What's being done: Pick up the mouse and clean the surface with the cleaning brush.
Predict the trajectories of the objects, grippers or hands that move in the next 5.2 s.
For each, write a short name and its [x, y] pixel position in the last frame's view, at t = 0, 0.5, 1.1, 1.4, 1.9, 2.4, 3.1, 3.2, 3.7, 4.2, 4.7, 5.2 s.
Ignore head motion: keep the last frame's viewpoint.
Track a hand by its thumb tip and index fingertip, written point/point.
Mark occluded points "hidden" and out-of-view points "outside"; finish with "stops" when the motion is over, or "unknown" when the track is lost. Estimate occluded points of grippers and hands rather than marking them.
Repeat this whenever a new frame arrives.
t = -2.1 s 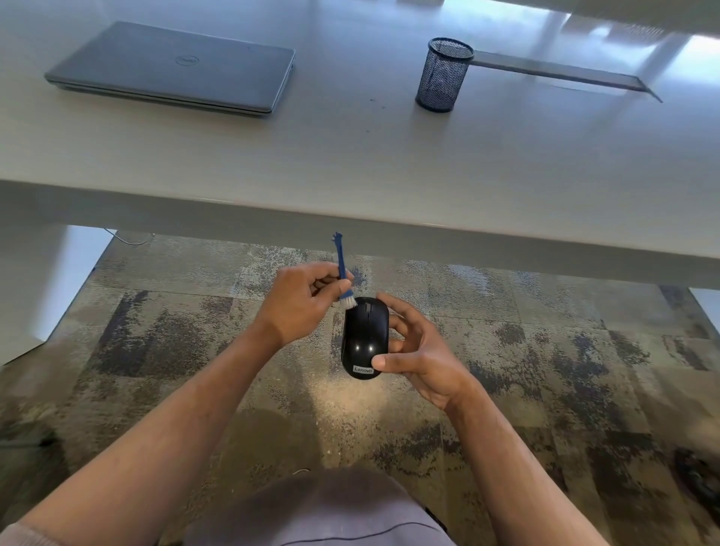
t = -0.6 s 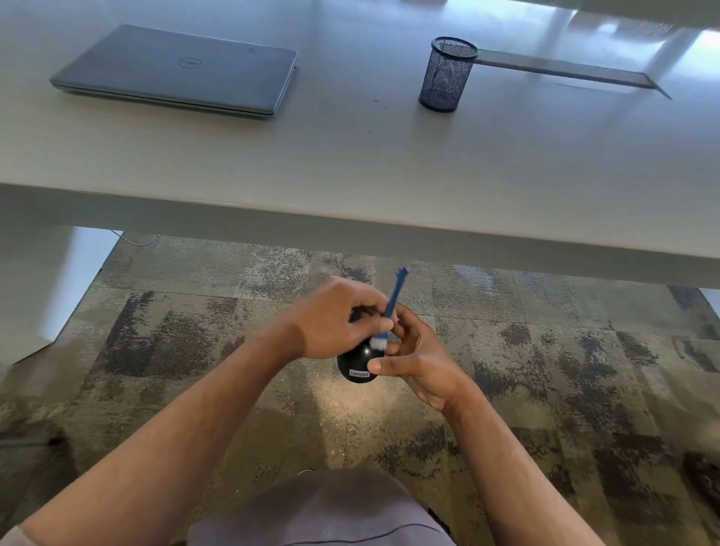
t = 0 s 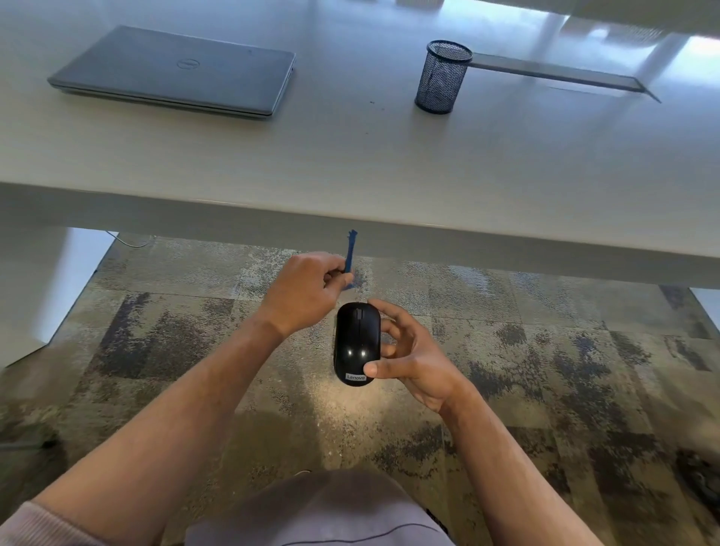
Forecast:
blue cleaning brush: [348, 268] [346, 274] [351, 290] [332, 268] [326, 275] [364, 281] [384, 278] [374, 272] [361, 277] [360, 295] [330, 268] [352, 264]
left hand: [351, 273]/[352, 273] [351, 285]/[353, 286] [355, 305]/[358, 304] [341, 277]/[344, 272] [330, 288]/[335, 284] [370, 294]/[371, 291] [387, 287]/[381, 291] [380, 278]/[376, 281] [366, 288]/[367, 287] [365, 310]/[366, 309] [338, 277]/[339, 274] [359, 278]/[364, 273]

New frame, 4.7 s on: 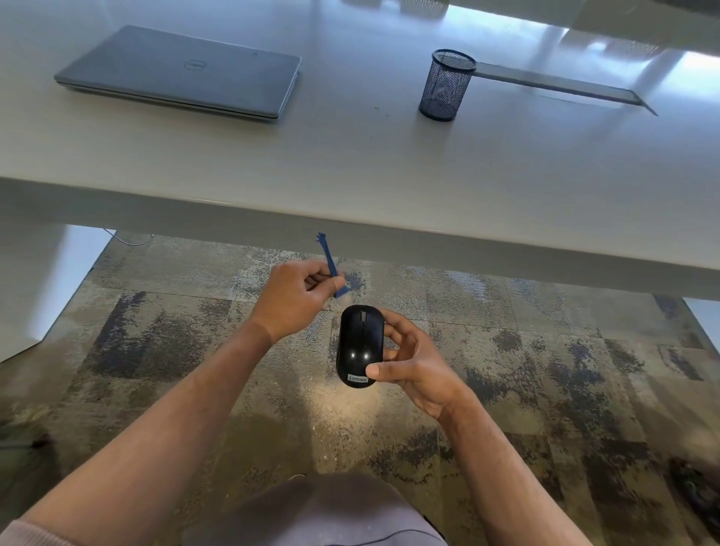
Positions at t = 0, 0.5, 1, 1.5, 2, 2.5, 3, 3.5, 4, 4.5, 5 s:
black computer mouse: [360, 346] [356, 346] [358, 348] [363, 349] [363, 345] [360, 347] [363, 342] [355, 337] [343, 325] [348, 336] [348, 343]
blue cleaning brush: [334, 271] [358, 268] [359, 276] [339, 273] [362, 298] [379, 300] [383, 302] [394, 320] [421, 300] [403, 268] [391, 278]
left hand: [342, 281]/[344, 278] [363, 281]/[369, 277] [360, 283]/[365, 283] [340, 282]/[344, 280] [352, 318]/[368, 318] [342, 336]/[350, 341] [358, 328]/[357, 330] [355, 331]/[357, 330] [338, 319]/[348, 317] [344, 330]/[358, 324] [345, 341]/[354, 329]
right hand: [366, 376]/[366, 316] [363, 377]/[362, 315] [364, 378]/[364, 316] [369, 380]/[368, 317] [371, 378]/[366, 311] [368, 378]/[361, 314] [368, 373]/[366, 313] [386, 336]/[391, 307] [419, 296]/[442, 282] [409, 253]/[406, 260] [391, 266]/[386, 264]

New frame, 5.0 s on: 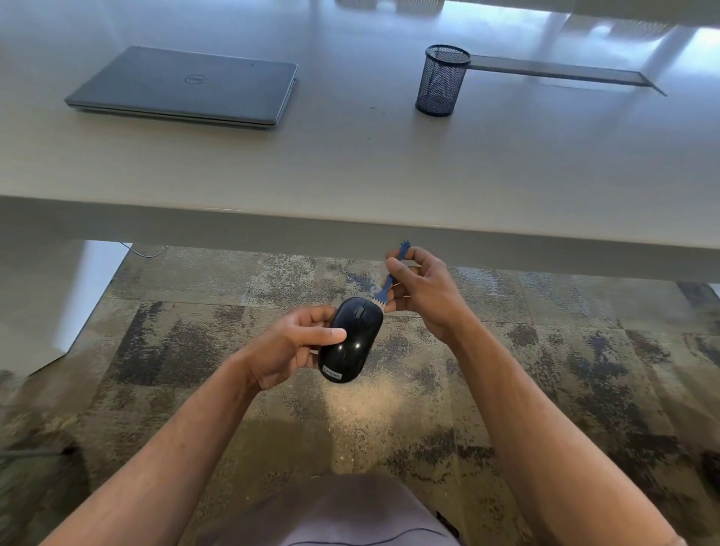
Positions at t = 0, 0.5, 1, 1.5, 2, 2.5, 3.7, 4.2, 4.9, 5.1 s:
blue cleaning brush: [391, 275] [396, 277] [409, 267] [384, 273] [380, 273] [399, 271] [396, 288] [388, 276] [388, 276] [393, 288]
right hand: [390, 262]/[386, 260] [399, 263]/[398, 266] [413, 255]/[413, 258] [384, 257]/[377, 254] [383, 259]/[378, 258] [398, 255]/[395, 256] [389, 273]/[386, 274] [388, 261]/[385, 263] [388, 264]/[386, 266] [392, 276]/[390, 278]

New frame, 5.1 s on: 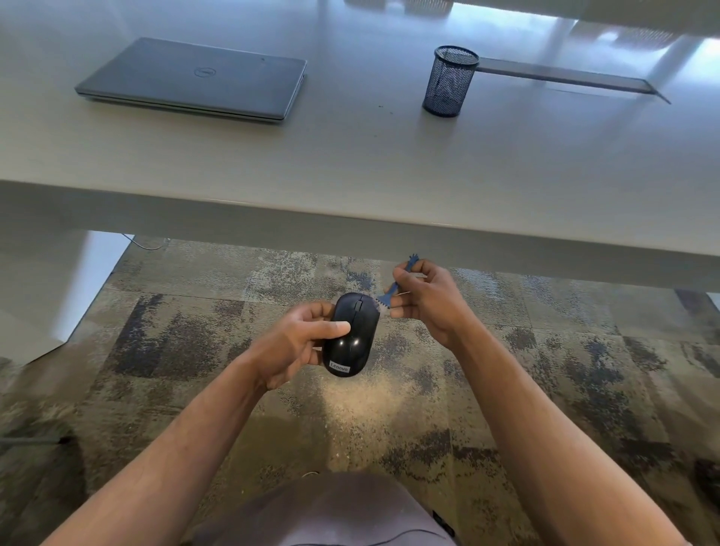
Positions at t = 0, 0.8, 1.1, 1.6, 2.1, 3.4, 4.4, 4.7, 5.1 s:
black computer mouse: [351, 334] [343, 321] [338, 308] [342, 300] [341, 289] [345, 299] [356, 303] [354, 299] [348, 293]
blue cleaning brush: [396, 285] [403, 283] [397, 303] [404, 281] [418, 281] [381, 301] [411, 252] [394, 282] [420, 272]
left hand: [348, 329]/[355, 318] [343, 317]/[344, 313] [338, 301]/[340, 299] [336, 289]/[346, 289] [336, 277]/[342, 279] [346, 292]/[347, 286] [352, 296]/[356, 289] [350, 290]/[356, 287] [342, 287]/[347, 283]
right hand: [396, 273]/[393, 274] [410, 272]/[410, 272] [403, 294]/[404, 293] [411, 276]/[413, 272] [430, 272]/[425, 268] [383, 287]/[387, 285] [416, 236]/[419, 238] [396, 269]/[396, 268] [422, 268]/[423, 265]

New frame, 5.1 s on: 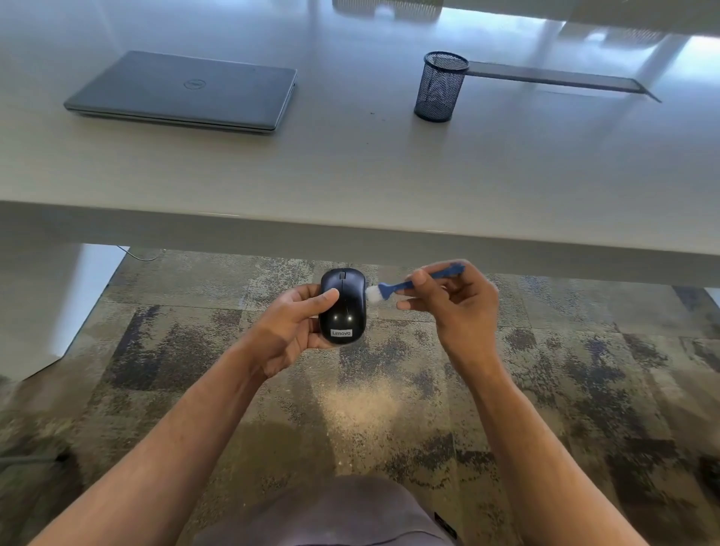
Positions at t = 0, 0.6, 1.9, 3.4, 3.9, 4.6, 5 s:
black computer mouse: [343, 305] [343, 301] [347, 305] [334, 319] [333, 322] [340, 325] [339, 326]
blue cleaning brush: [415, 283] [422, 317] [416, 308] [409, 322] [404, 316] [416, 294] [409, 327]
left hand: [337, 299]/[342, 294] [340, 295]/[340, 292] [346, 299]/[344, 295] [329, 311]/[338, 308] [328, 313]/[337, 308] [335, 316]/[343, 309] [334, 319]/[341, 311]
right hand: [417, 278]/[419, 275] [416, 317]/[423, 312] [412, 307]/[421, 304] [410, 318]/[398, 318] [407, 315]/[392, 312] [419, 294]/[406, 293] [410, 316]/[400, 323]

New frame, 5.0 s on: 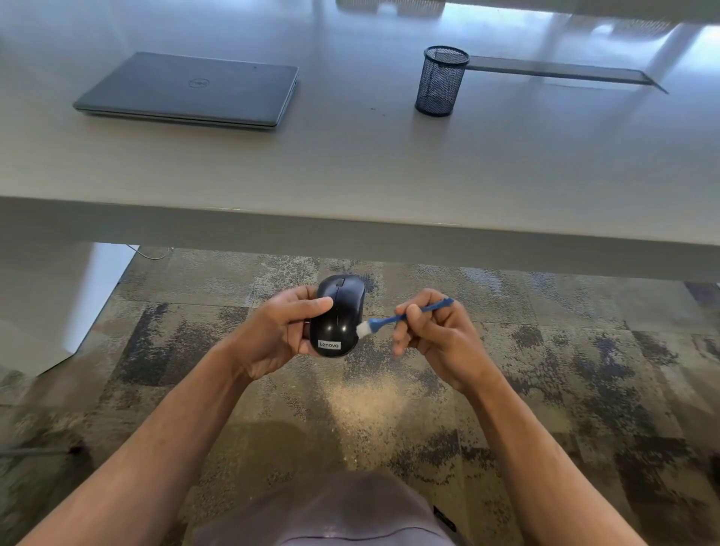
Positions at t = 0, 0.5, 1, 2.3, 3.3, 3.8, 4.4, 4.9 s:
black computer mouse: [338, 315] [340, 319] [355, 327] [357, 335] [350, 322] [351, 307] [354, 315] [357, 319]
blue cleaning brush: [405, 315] [416, 309] [421, 279] [386, 259] [411, 280] [413, 313] [396, 308] [408, 270]
left hand: [331, 309]/[339, 301] [340, 313]/[340, 307] [350, 322]/[354, 307] [353, 330]/[361, 316] [345, 316]/[351, 303] [347, 303]/[351, 294] [351, 313]/[350, 298] [357, 316]/[354, 298]
right hand: [406, 305]/[396, 312] [421, 293]/[410, 307] [432, 269]/[412, 278] [388, 233]/[381, 257] [419, 267]/[395, 281] [422, 294]/[400, 314] [399, 284]/[387, 311] [412, 244]/[400, 270]

